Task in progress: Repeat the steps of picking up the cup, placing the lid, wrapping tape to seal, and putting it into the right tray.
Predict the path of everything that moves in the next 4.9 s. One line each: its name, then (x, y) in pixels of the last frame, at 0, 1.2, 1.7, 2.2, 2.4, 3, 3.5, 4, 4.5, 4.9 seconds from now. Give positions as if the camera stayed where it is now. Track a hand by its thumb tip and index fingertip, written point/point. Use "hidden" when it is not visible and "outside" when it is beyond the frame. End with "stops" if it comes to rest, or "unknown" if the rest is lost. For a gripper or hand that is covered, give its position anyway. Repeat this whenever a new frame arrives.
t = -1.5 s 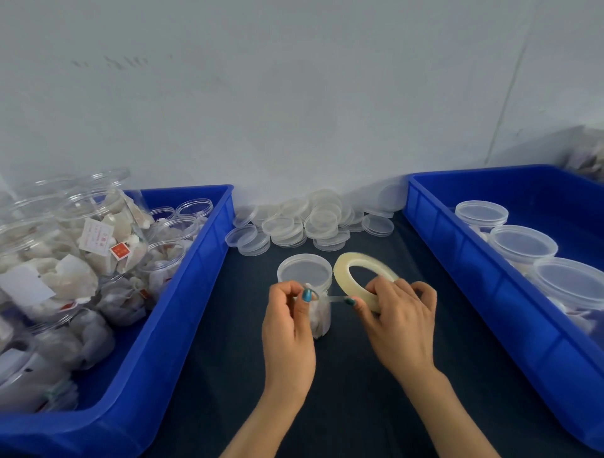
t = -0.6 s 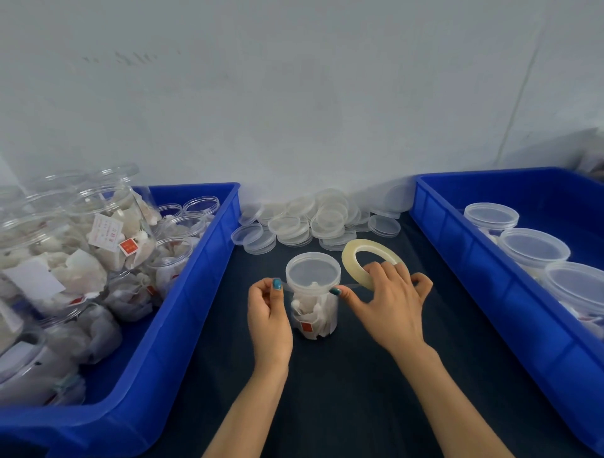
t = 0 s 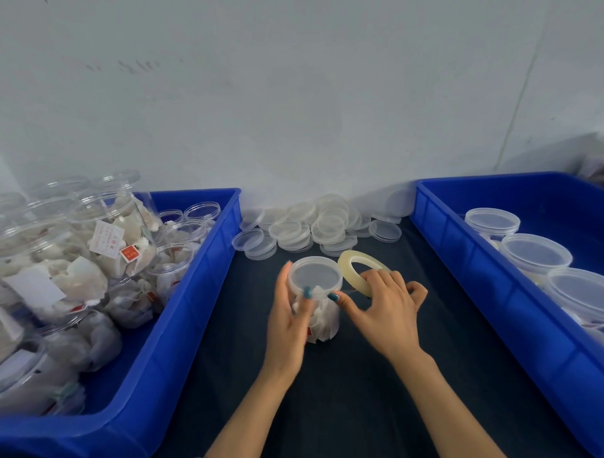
clear plastic jar of tea bags: (316, 300) (320, 325) (314, 329) (318, 317) (316, 318) (324, 326) (330, 314) (330, 317) stops
roll of clear tape: (365, 273) (372, 292) (370, 297) (370, 301) (368, 297) (373, 295) (372, 290) (374, 278) (378, 272) (378, 264)
left hand: (317, 291)/(294, 263) (322, 298)/(315, 284) (313, 289)/(334, 293) (352, 313)/(316, 260) (341, 312)/(315, 269) (345, 319)/(326, 275) (361, 323)/(336, 263) (361, 300)/(347, 261) (352, 298)/(366, 266) (358, 292)/(364, 259)
right hand: (333, 288)/(359, 290) (353, 289)/(354, 285) (345, 300)/(332, 281) (353, 296)/(339, 279) (369, 296)/(355, 286) (355, 298)/(342, 283) (354, 300)/(339, 272) (365, 295)/(345, 271) (368, 298)/(356, 282) (368, 284)/(355, 273)

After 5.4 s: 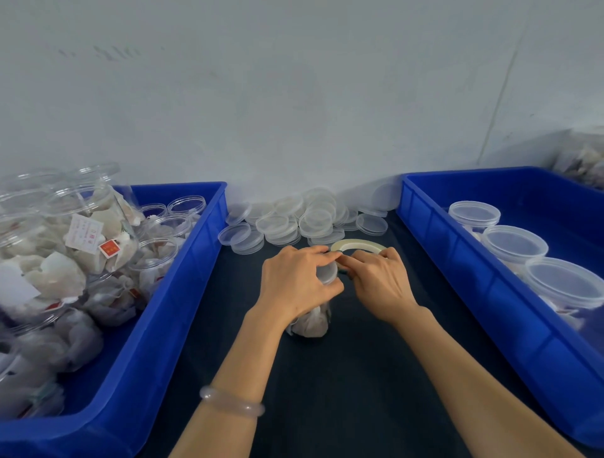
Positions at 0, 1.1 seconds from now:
roll of clear tape: (359, 251) (360, 278)
left hand: (339, 275)/(342, 245) (338, 288)/(330, 272)
right hand: (348, 260)/(335, 255) (349, 294)/(337, 276)

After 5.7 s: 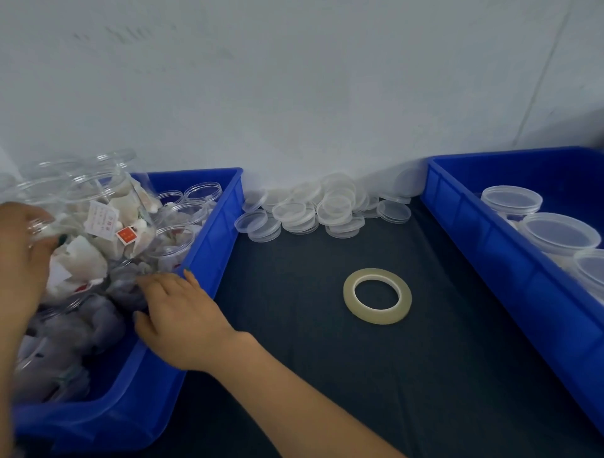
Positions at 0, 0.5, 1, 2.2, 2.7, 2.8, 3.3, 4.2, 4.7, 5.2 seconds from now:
roll of clear tape: (377, 296) (377, 296) (377, 296) (377, 296) (377, 296) (377, 296) (377, 296) (382, 279) (387, 262) (388, 255)
clear plastic jar of tea bags: hidden (221, 242) (313, 283) (316, 285) (327, 285) (330, 283) (338, 302) (334, 295) stops
translucent plastic lid: hidden hidden hidden (319, 256) (325, 261) (328, 260) (328, 250) (333, 260) stops
right hand: (148, 310)/(154, 277) (205, 290)/(244, 217) (297, 322)/(319, 266) (302, 320)/(321, 268) (301, 315)/(318, 272) (300, 316)/(319, 273) (351, 286)/(310, 291) (388, 295)/(390, 293) (395, 281)/(381, 273) (388, 285)/(375, 270)

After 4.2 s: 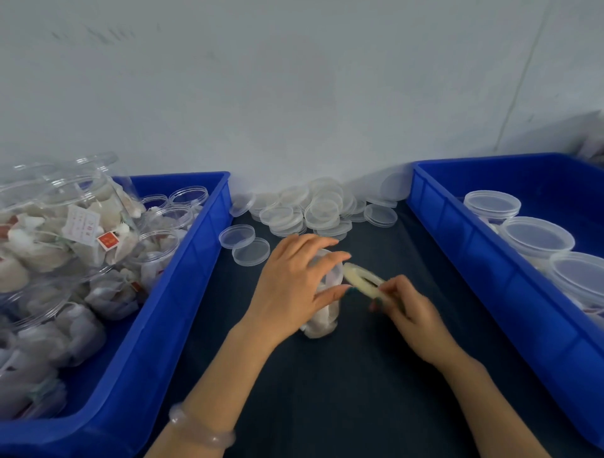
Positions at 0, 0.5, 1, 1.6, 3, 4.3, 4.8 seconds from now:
roll of clear tape: (368, 283) (372, 267) (373, 260) (391, 255) (365, 255) (374, 274) (368, 271)
clear plastic jar of tea bags: (321, 300) (321, 300) (321, 300) (321, 300) (317, 285) (316, 305) (324, 292)
left hand: (348, 283)/(342, 252) (365, 268)/(368, 244) (345, 261)/(338, 267) (291, 303)/(286, 306) (288, 262)/(297, 251) (317, 285)/(314, 265) (318, 279)/(305, 252)
right hand: (374, 299)/(376, 297) (380, 285)/(366, 277) (374, 289)/(361, 275) (354, 283)/(387, 286) (335, 275)/(363, 275) (353, 261)/(359, 283) (350, 267)/(359, 295)

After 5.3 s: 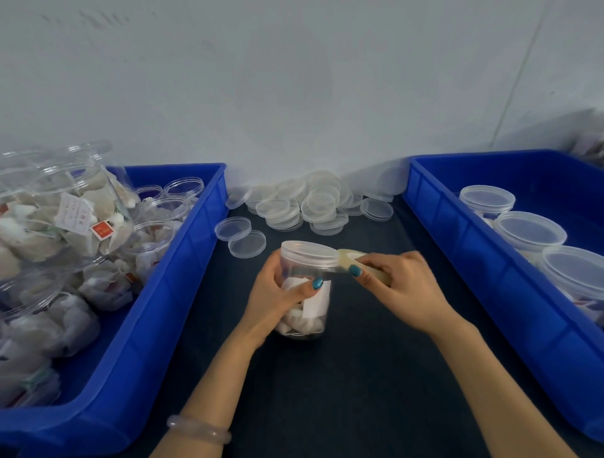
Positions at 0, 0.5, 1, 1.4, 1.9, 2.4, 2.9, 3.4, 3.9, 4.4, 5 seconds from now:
roll of clear tape: (364, 265) (378, 252) (376, 260) (348, 255) (361, 257) (365, 263) (363, 265) (356, 255) (356, 243) (380, 229) (369, 287)
clear plastic jar of tea bags: (306, 291) (299, 293) (312, 302) (326, 323) (330, 309) (312, 308) (316, 303) (314, 308) (313, 305) (312, 312) (316, 315)
translucent plastic lid: (310, 252) (303, 246) (316, 256) (326, 297) (334, 283) (318, 276) (318, 270) (323, 272) (324, 267) (327, 277) (326, 285)
left hand: (323, 287)/(302, 252) (294, 276)/(308, 255) (296, 256)/(324, 246) (298, 236)/(309, 239) (367, 313)/(341, 253) (352, 297)/(340, 256) (350, 282)/(315, 246) (344, 279)/(327, 252) (343, 274)/(324, 251) (347, 292)/(336, 263) (340, 263)/(335, 266)
right hand: (353, 263)/(359, 274) (374, 243)/(390, 263) (355, 248)/(353, 263) (343, 253)/(344, 274) (356, 248)/(358, 273) (356, 265)/(359, 266) (356, 261)/(362, 275) (353, 259)/(358, 263) (353, 243)/(360, 264) (358, 239)/(379, 255) (348, 300)/(358, 302)

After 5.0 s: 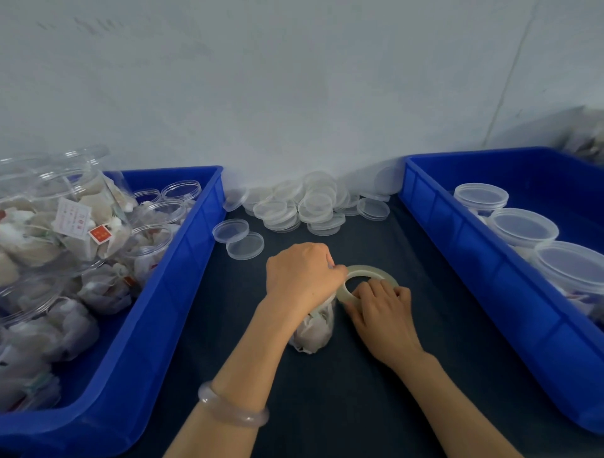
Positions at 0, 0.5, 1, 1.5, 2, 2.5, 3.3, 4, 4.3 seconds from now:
left hand: (336, 262)/(331, 265) (345, 249)/(333, 266) (299, 249)/(311, 249) unknown
right hand: (345, 299)/(355, 301) (309, 341)/(333, 258) (293, 319)/(324, 261) unknown

